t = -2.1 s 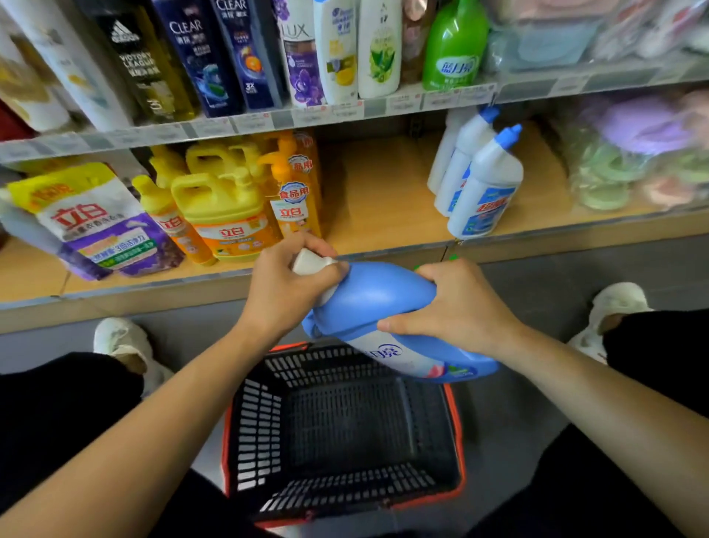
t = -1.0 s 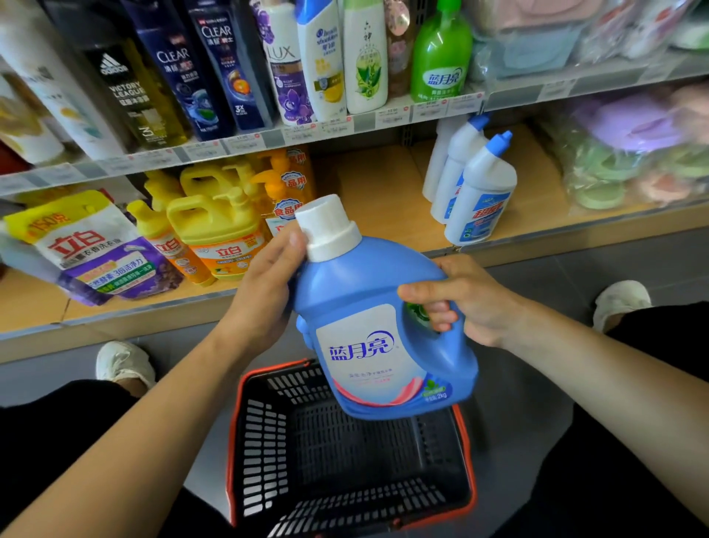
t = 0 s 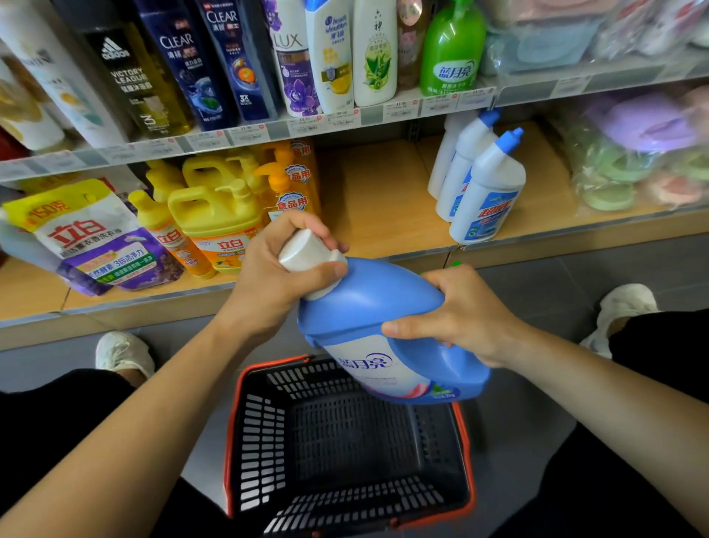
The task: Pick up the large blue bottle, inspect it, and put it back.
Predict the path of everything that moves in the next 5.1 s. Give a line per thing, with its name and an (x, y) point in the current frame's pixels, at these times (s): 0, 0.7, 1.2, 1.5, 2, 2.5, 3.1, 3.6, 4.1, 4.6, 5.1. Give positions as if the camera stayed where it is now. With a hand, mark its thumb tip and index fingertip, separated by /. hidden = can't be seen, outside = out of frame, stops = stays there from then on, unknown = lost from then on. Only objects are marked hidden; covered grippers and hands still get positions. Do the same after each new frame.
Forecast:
large blue detergent bottle: (383, 324) (395, 273) (399, 262) (407, 258) (415, 254) (404, 250) (380, 327) (405, 305) (400, 283) (399, 264) (399, 256)
left hand: (346, 269)/(330, 235) (364, 293)/(359, 262) (359, 271)/(368, 281) (360, 288)/(364, 283) (359, 287)/(367, 263) (390, 300)/(352, 247) (384, 329)/(369, 273) (384, 299)/(359, 234) (353, 298)/(348, 252) (343, 289)/(312, 235) (365, 284)/(379, 286)
right hand: (386, 332)/(426, 320) (425, 240)/(456, 259) (438, 254)/(430, 247) (451, 225)/(436, 233) (461, 206)/(443, 197) (437, 238)/(412, 210) (406, 316)/(406, 298) (412, 290)/(423, 283) (436, 282)/(441, 266) (441, 256)/(461, 258) (450, 234)/(441, 241)

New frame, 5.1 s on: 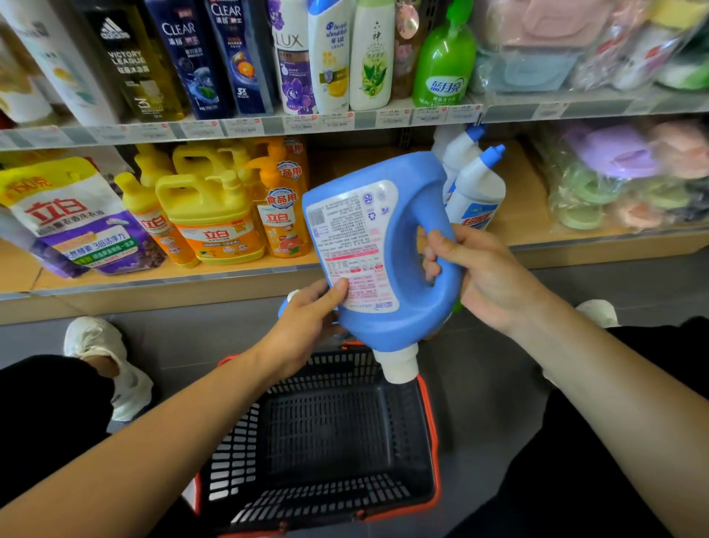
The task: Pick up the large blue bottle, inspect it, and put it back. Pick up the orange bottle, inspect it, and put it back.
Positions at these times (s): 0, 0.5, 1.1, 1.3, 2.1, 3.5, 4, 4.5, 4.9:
large blue detergent bottle: (382, 255) (396, 278) (355, 302) (364, 330) (416, 287) (372, 184) (367, 177) stops
orange dish soap pump bottle: (281, 214) (281, 214) (281, 214) (281, 214) (281, 214) (281, 214) (281, 214) (288, 217) (335, 217)
left hand: (348, 280)/(361, 283) (366, 285)/(367, 282) (357, 301)/(352, 286) (376, 314)/(379, 296) (352, 243)/(341, 220) (301, 189)/(304, 167) (281, 195)/(267, 157) (292, 204)/(285, 181) (315, 193)/(309, 177)
right hand: (430, 237)/(422, 243) (403, 268)/(375, 251) (392, 305)/(386, 260) (382, 310)/(379, 293) (418, 284)/(436, 278) (377, 193)/(397, 218) (341, 241)/(362, 211) (322, 254)/(332, 213) (331, 248)/(345, 173)

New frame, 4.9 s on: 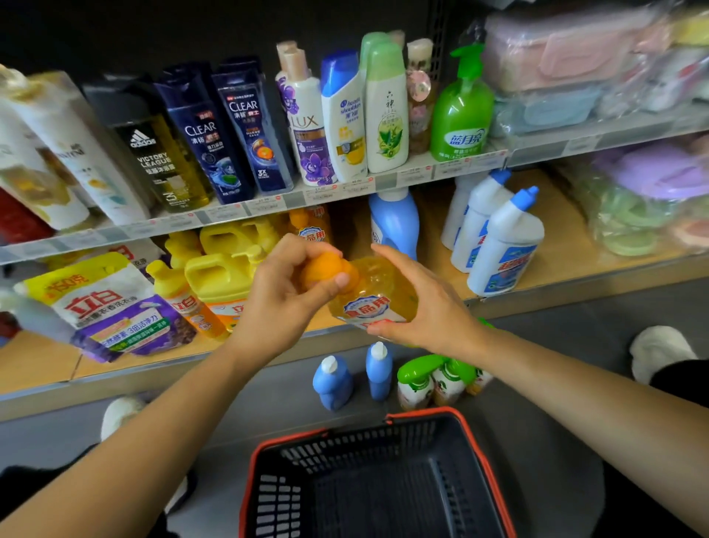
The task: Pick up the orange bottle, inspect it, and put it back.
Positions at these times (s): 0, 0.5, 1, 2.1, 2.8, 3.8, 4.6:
orange dish soap pump bottle: (369, 293) (402, 379) (406, 367) (412, 424) (422, 411) (426, 364) (400, 310)
left hand: (347, 274)/(338, 258) (372, 365)/(366, 368) (379, 378)/(379, 336) (358, 323)/(377, 313) (325, 315)/(334, 277) (399, 387)/(402, 360) (375, 358)/(347, 345)
right hand: (367, 326)/(374, 244) (411, 407)/(389, 331) (415, 408)/(397, 320) (410, 393)/(378, 350) (417, 366)/(387, 341) (420, 337)/(419, 295) (441, 315)/(440, 321)

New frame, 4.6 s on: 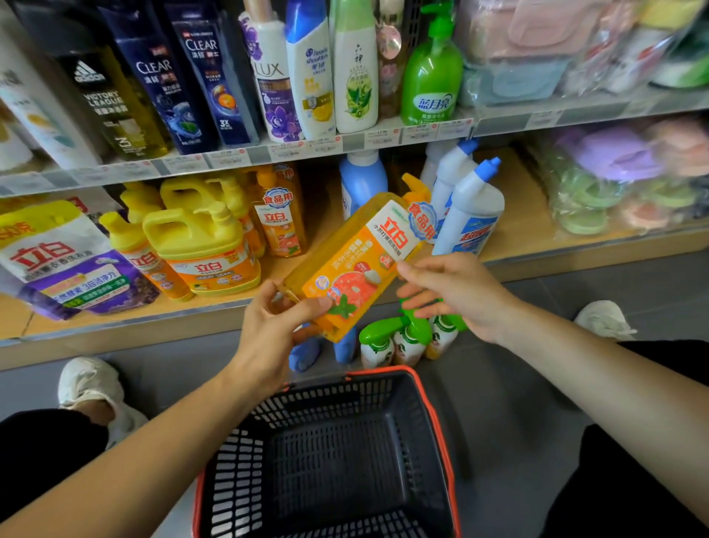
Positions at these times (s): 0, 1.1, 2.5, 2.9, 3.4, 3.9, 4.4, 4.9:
orange dish soap pump bottle: (354, 264) (382, 291) (378, 293) (384, 279) (376, 269) (383, 245) (269, 262) (157, 340)
left hand: (329, 308)/(303, 297) (356, 304)/(365, 264) (326, 277)/(322, 244) (367, 328)/(363, 292) (347, 303)/(348, 277) (338, 312)/(344, 320) (221, 264)/(222, 278) (199, 309)/(189, 304)
right hand: (394, 271)/(395, 279) (371, 329)/(372, 255) (376, 301)/(379, 255) (387, 269)/(390, 239) (388, 270)/(397, 246) (405, 240)/(403, 236) (334, 272)/(340, 288) (302, 257)/(312, 239)

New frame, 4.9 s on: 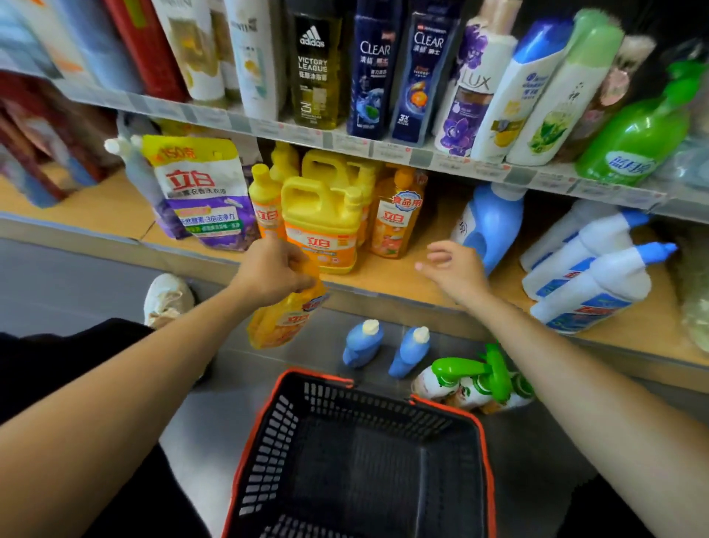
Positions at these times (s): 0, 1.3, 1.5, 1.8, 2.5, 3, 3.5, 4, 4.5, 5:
orange dish soap pump bottle: (286, 304) (429, 384) stops
orange dish soap pump bottle: (395, 216) (418, 254) (450, 293) (461, 364) (495, 400) (487, 360) (492, 373) (490, 381) (491, 390) (484, 378)
left hand: (309, 282)/(301, 274) (385, 264)/(359, 218) (426, 261)/(423, 229) (482, 284)/(495, 266) (488, 321)/(495, 284) (462, 348)/(464, 326) (455, 359)/(471, 331) (436, 291)/(458, 277) (439, 301)/(455, 255) (422, 305)/(433, 279)
right hand: (414, 267)/(426, 253) (409, 265)/(428, 230) (445, 297)/(460, 257) (478, 356)/(473, 309) (525, 383)/(477, 334) (464, 396)/(478, 325) (471, 393)/(478, 324) (487, 378)/(484, 323) (504, 373)/(480, 325) (497, 349)/(484, 317)

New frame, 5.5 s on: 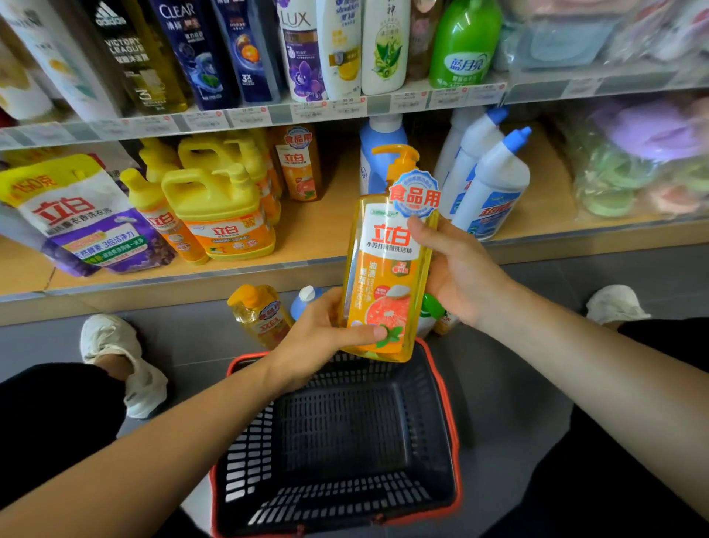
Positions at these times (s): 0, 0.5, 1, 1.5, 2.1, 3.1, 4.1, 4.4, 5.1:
orange dish soap pump bottle: (390, 266) (369, 263) (386, 287) (391, 261) (385, 262) (373, 265) (340, 257) (310, 280) (320, 322)
left hand: (385, 332)/(374, 300) (359, 292)/(331, 257) (393, 302)/(375, 234) (369, 273)/(373, 234) (336, 249)/(340, 219) (323, 253)/(320, 210) (294, 280)/(277, 242) (242, 269)/(237, 245) (322, 320)/(317, 302)
right hand: (408, 223)/(395, 214) (408, 256)/(415, 231) (398, 323)/(390, 255) (391, 295)/(401, 230) (389, 285)/(397, 233) (381, 281)/(386, 232) (398, 253)/(395, 215) (361, 307)/(362, 265) (389, 310)/(383, 288)

